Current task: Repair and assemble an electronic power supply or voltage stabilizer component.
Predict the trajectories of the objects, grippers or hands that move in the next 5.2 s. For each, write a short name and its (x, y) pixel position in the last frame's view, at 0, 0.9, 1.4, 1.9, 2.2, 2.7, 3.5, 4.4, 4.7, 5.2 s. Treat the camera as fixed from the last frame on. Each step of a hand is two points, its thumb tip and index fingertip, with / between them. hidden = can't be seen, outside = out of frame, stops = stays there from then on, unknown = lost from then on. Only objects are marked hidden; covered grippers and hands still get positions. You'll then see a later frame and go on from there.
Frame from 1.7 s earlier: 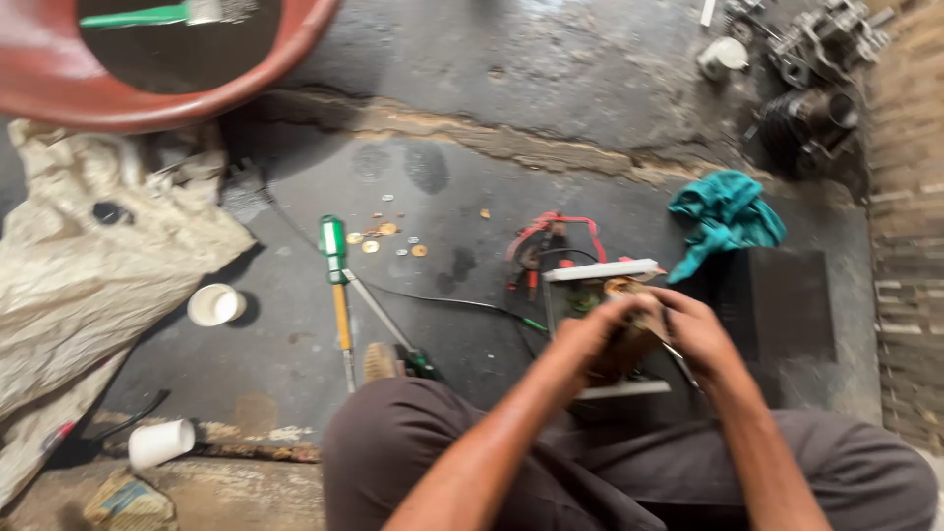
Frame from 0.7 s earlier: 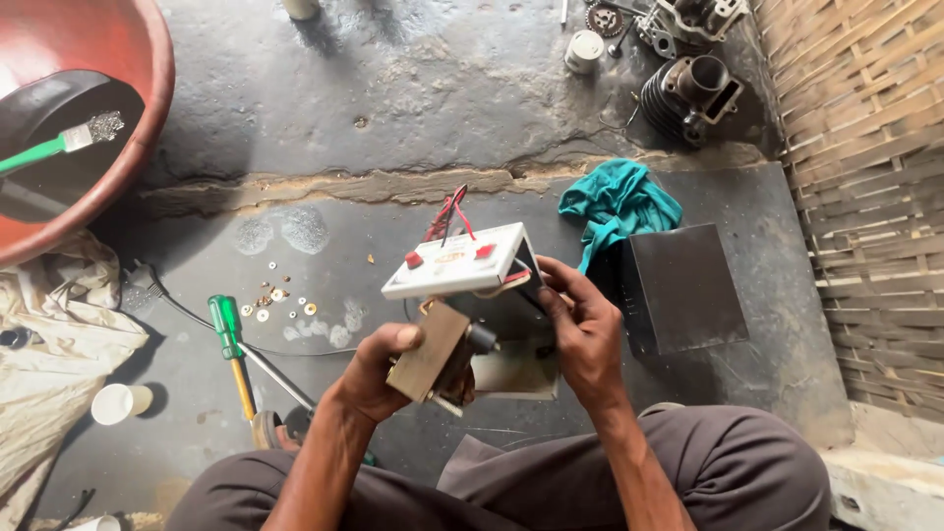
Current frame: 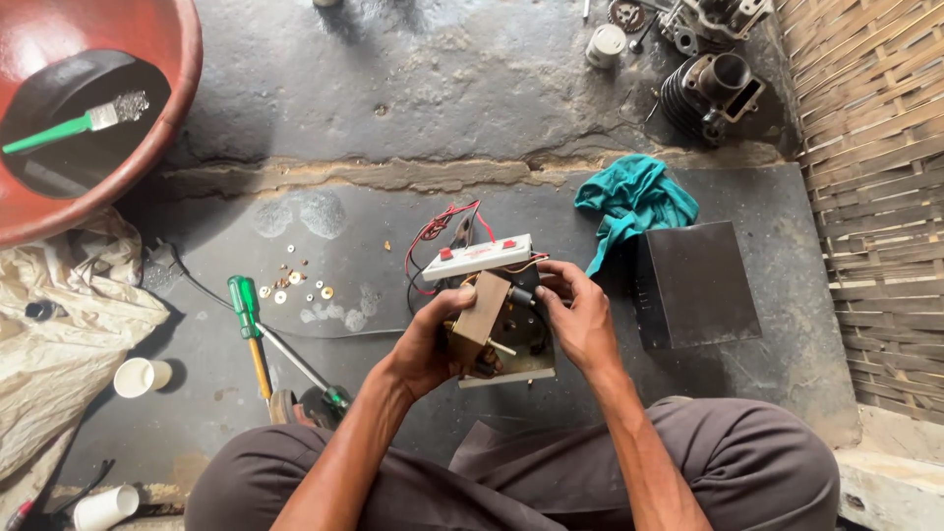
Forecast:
brown laminated transformer: (479, 320) (464, 318) (459, 321) (458, 318) (461, 319) (461, 311) (471, 311) (474, 311) (473, 313) (469, 302)
white metal stabilizer chassis with attached leads: (490, 307) (463, 327) stops
small dark cylindrical spacer: hidden (500, 335) (490, 335) (489, 332) (489, 334) (523, 319) (531, 296) (505, 308) (509, 311) (508, 325)
small dark cylindrical spacer: (522, 296) (505, 281) (500, 284) (498, 280) (500, 282) (496, 271) (498, 270) (502, 274) (505, 279) hidden
left hand: (462, 293)/(504, 303) (449, 276)/(499, 307) (444, 274)/(491, 306) (446, 272)/(490, 304) (449, 272)/(488, 307) (447, 273)/(491, 296) (449, 276)/(492, 310) (456, 278)/(498, 306) (460, 277)/(495, 309) (475, 289)/(473, 307)
right hand: (540, 288)/(541, 263) (495, 355)/(502, 339) (494, 356)/(504, 340) (488, 349)/(484, 331) (487, 362)/(483, 338) (527, 325)/(529, 308) (540, 305)/(529, 285) (517, 314)/(511, 297) (524, 314)/(513, 300) (517, 325)/(507, 312)

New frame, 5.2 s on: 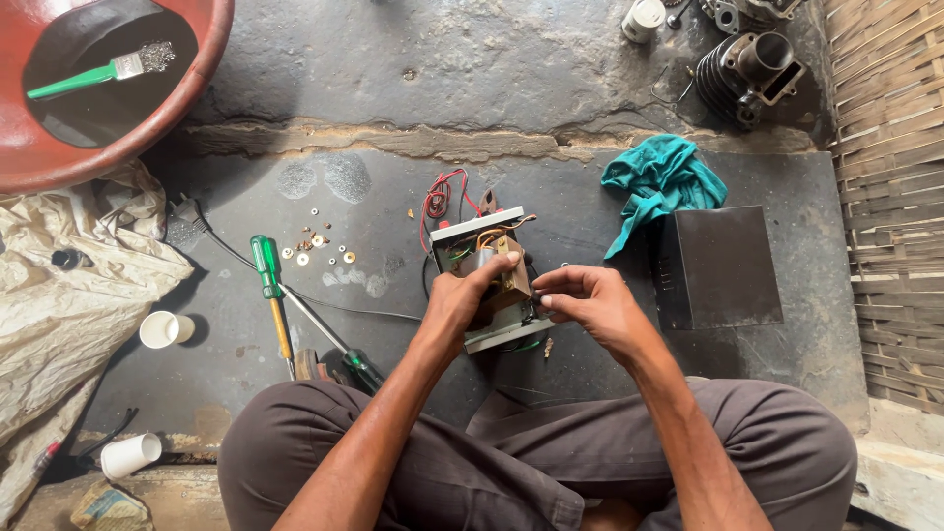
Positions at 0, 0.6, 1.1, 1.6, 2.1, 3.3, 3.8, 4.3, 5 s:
brown laminated transformer: (499, 274) (488, 271) (485, 267) (467, 268) (463, 265) (469, 269) stops
white metal stabilizer chassis with attached leads: (491, 283) (491, 283) (491, 283) (491, 283) (473, 275) stops
small dark cylindrical spacer: (535, 299) hidden hidden (498, 270) (493, 264) (501, 270) stops
small dark cylindrical spacer: hidden hidden hidden hidden hidden (539, 234) (528, 238) (522, 246) (502, 242)
left hand: (507, 261)/(500, 280) (504, 259)/(486, 272) (473, 243)/(483, 266) (451, 227)/(483, 252) (447, 226)/(481, 252) (453, 230)/(484, 258) stops
right hand: (545, 300)/(535, 287) (510, 261)/(517, 282) (509, 264)/(506, 275) (518, 247)/(496, 249) (541, 318)/(541, 289) (547, 236)/(536, 223) (544, 234)/(529, 229) (537, 240)/(524, 238) (516, 242)/(504, 236)

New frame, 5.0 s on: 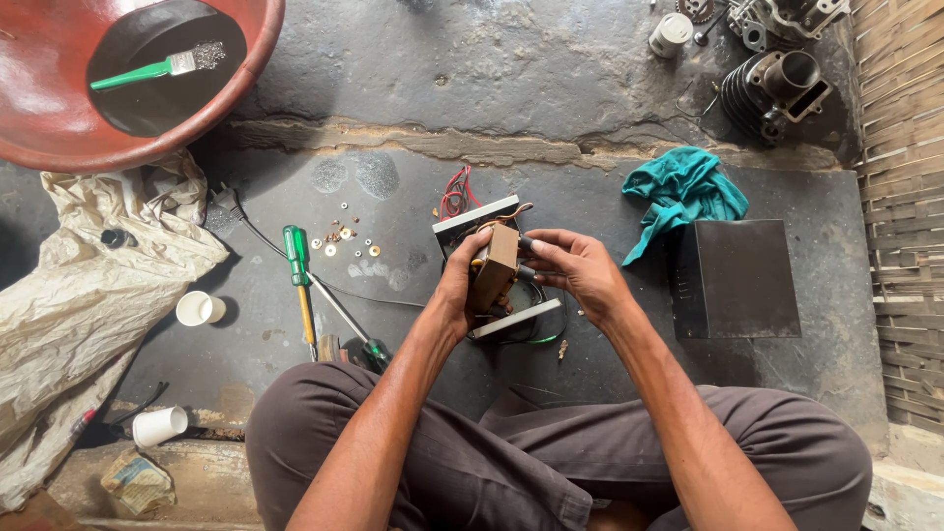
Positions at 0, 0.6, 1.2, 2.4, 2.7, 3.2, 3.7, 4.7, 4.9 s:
small dark cylindrical spacer: (525, 243) (567, 252) (558, 258) (541, 250) (539, 248) (531, 248) (529, 246) hidden hidden
left hand: (483, 230)/(509, 256) (482, 231)/(509, 258) (482, 230)/(510, 255) (481, 230)/(510, 250) (480, 229)/(506, 249) (482, 229)/(510, 253) (486, 230)/(511, 256) (496, 254)/(497, 267) (496, 259)/(492, 269)
right hand: (539, 244)/(527, 238) (552, 253)/(553, 248) (544, 262)/(553, 253) (547, 241)/(536, 241) (548, 244)/(538, 238) (542, 246)/(533, 237) (538, 248)/(534, 240) (516, 251)/(506, 258) (516, 257)/(507, 257)

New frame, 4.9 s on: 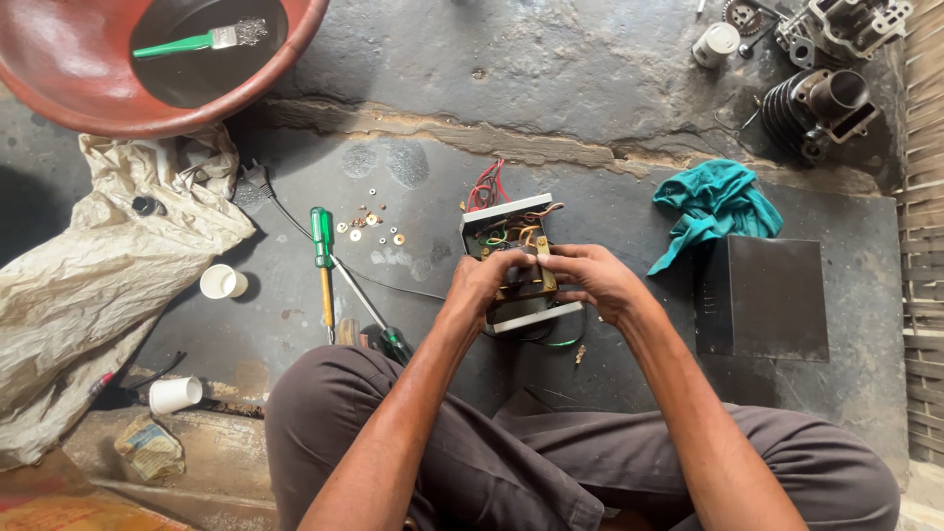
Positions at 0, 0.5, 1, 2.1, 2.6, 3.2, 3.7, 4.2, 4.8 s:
brown laminated transformer: (524, 274) (521, 275) (519, 279) (519, 280) (524, 279) (578, 321) (586, 329) (577, 333) (610, 333)
white metal stabilizer chassis with attached leads: (521, 267) (521, 267) (521, 267) (519, 266) (523, 265) (577, 303) (584, 325) (578, 326) (606, 315)
left hand: (524, 256)/(518, 266) (517, 271)/(502, 262) (512, 272)/(507, 277) (460, 248)/(467, 272) (509, 259)/(504, 260) (558, 299)/(554, 238) (573, 285)/(596, 270) (575, 269)/(602, 293) (596, 300)/(596, 268)
right hand: (543, 256)/(533, 255) (540, 258)/(522, 250) (539, 263)/(522, 255) (545, 264)/(532, 250) (549, 267)/(540, 257) (609, 325)/(639, 272) (598, 334)/(653, 298) (593, 333)/(645, 303) (650, 324)/(669, 291)

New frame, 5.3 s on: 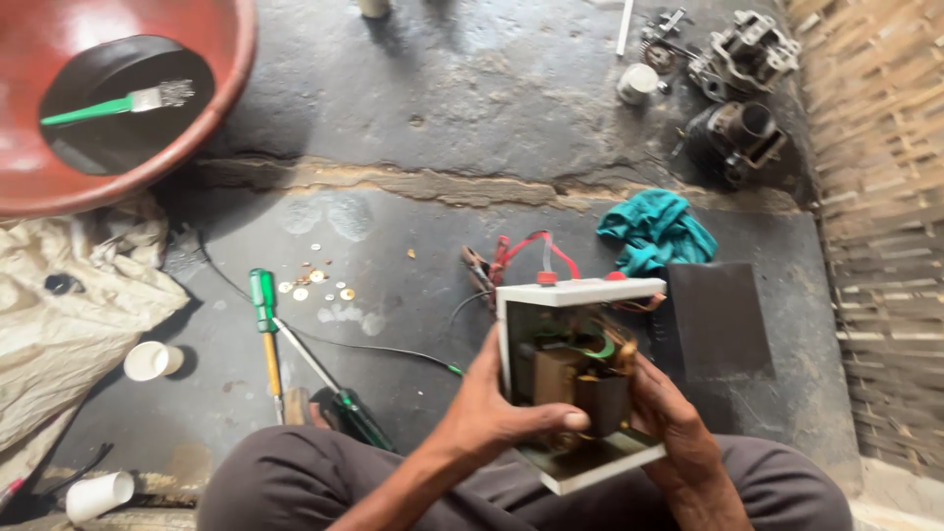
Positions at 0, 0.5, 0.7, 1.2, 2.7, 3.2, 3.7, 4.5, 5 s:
brown laminated transformer: (581, 392) (573, 389) (559, 383) (540, 374) (543, 389) (562, 408) (565, 393) (537, 399) (503, 416)
white metal stabilizer chassis with attached leads: (575, 376) (565, 372) (554, 365) (538, 361) (549, 364) (569, 383) (575, 369) (552, 370) (501, 383)
left hand: (581, 420)/(546, 321) (511, 336)/(530, 323) (488, 329)/(515, 325) (483, 321)/(507, 334) (539, 405)/(519, 310) (530, 432)/(530, 310) (536, 400)/(523, 300) (496, 349)/(512, 295) (432, 311)/(468, 340)
right hand: (635, 368)/(597, 340) (634, 364)/(601, 352) (614, 364)/(582, 349) (567, 425)/(572, 316) (555, 423)/(573, 346) (615, 404)/(601, 337) (618, 394)/(618, 326) (574, 411)/(594, 352) (519, 429)/(544, 353)

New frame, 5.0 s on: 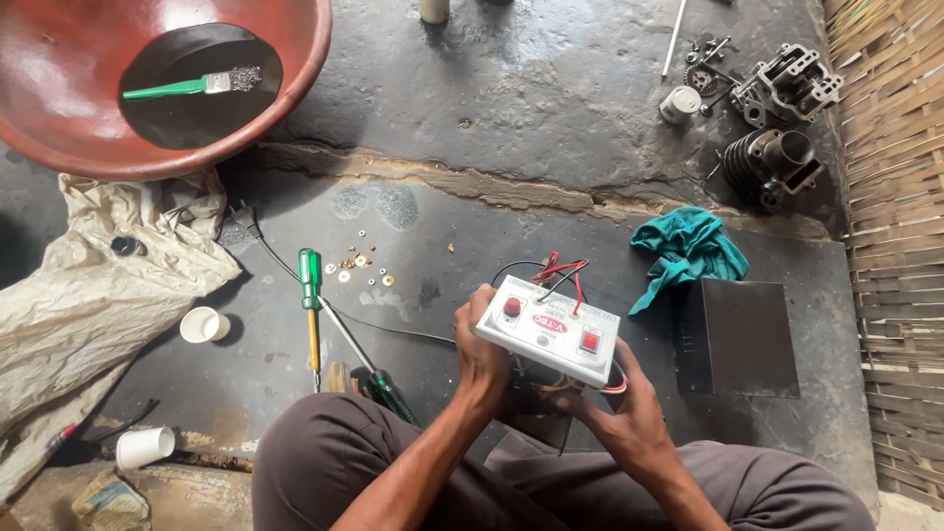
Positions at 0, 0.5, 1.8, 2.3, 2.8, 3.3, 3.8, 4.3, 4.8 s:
brown laminated transformer: (543, 389) (528, 391) (581, 350) (584, 355) (594, 358) (586, 356) (585, 356) (585, 353) (576, 353)
white metal stabilizer chassis with attached leads: (543, 358) (532, 363) (585, 337) (586, 342) stops
left hand: (483, 287)/(513, 318) (467, 295)/(495, 316) (580, 360)/(543, 295) (583, 364)/(546, 311) (555, 351)/(555, 316) (541, 351)/(547, 323) (539, 357)/(538, 332) (553, 356)/(547, 326) (571, 351)/(537, 308)
right hand: (558, 401)/(584, 335) (548, 403)/(585, 330) (613, 323)/(587, 335) (585, 354)/(602, 346) (586, 354)/(604, 339) (579, 360)/(613, 335) (572, 360)/(619, 339) (571, 358)/(616, 331) (572, 377)/(610, 332)

